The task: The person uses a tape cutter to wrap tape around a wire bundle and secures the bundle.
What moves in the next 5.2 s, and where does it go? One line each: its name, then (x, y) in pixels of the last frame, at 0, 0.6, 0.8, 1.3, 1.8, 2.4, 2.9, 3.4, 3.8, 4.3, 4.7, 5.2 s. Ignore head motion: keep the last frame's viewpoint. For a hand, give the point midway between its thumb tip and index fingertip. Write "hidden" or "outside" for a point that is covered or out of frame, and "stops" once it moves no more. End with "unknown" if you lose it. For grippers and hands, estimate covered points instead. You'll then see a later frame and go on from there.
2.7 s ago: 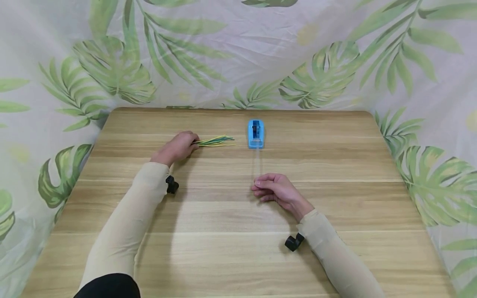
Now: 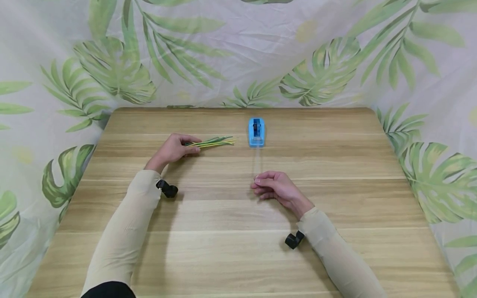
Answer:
green and yellow wire bundle: (209, 143) (209, 144) (209, 145) (212, 147) (220, 153) (232, 158) (249, 162) (260, 166) (264, 168) stops
left hand: (193, 146) (191, 146) (191, 146) (193, 149) (201, 155) (216, 159) (231, 163) (242, 167) (246, 170) stops
right hand: (246, 181) (246, 180) (246, 180) (246, 179) (247, 178) (248, 177) (251, 176) stops

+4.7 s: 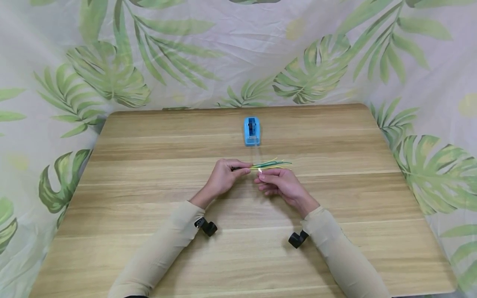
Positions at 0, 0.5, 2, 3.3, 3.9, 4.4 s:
right hand: (250, 175) (248, 176) (249, 166) (262, 160) (261, 161) (258, 167)

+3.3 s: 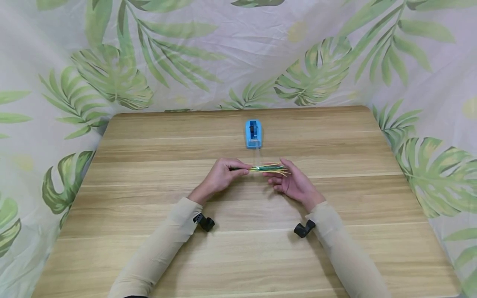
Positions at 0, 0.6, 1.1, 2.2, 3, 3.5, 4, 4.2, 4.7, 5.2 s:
right hand: (263, 162) (262, 163) (260, 169) stops

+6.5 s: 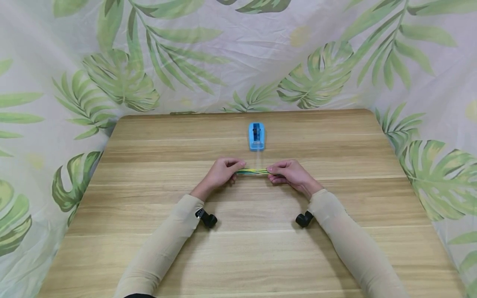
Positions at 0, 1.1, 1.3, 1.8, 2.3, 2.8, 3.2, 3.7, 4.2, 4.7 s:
right hand: (258, 170) (258, 169) (258, 169) (258, 165) (257, 168) (258, 167) (258, 166) (257, 165) (257, 165) (260, 155)

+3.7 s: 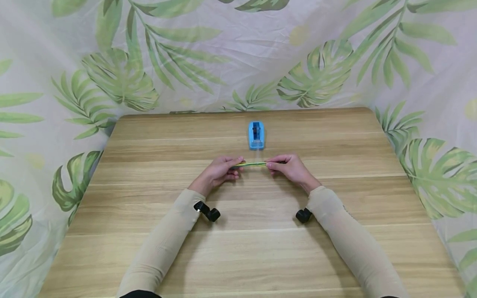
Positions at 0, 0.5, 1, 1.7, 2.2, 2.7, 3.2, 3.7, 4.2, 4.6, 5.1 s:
right hand: (257, 164) (257, 164) (260, 154) (261, 158) (261, 160) (260, 160) (260, 161) (260, 160) (259, 159) (260, 152) (259, 158)

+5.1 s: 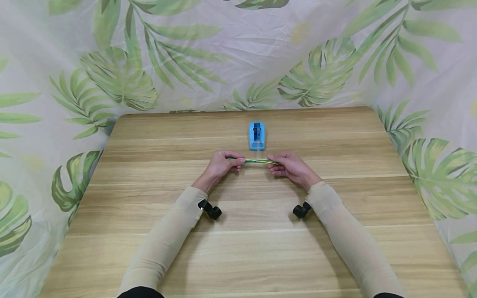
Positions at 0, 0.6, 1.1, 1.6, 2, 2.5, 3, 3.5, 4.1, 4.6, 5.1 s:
left hand: (236, 159) (236, 159) (237, 158) (235, 154) (235, 151) (237, 153) (236, 153) (236, 154) (236, 154) (236, 154) (234, 149)
right hand: (260, 159) (259, 159) (258, 160) (258, 159) (258, 158) (259, 158) (260, 150) (261, 149) (258, 154) stops

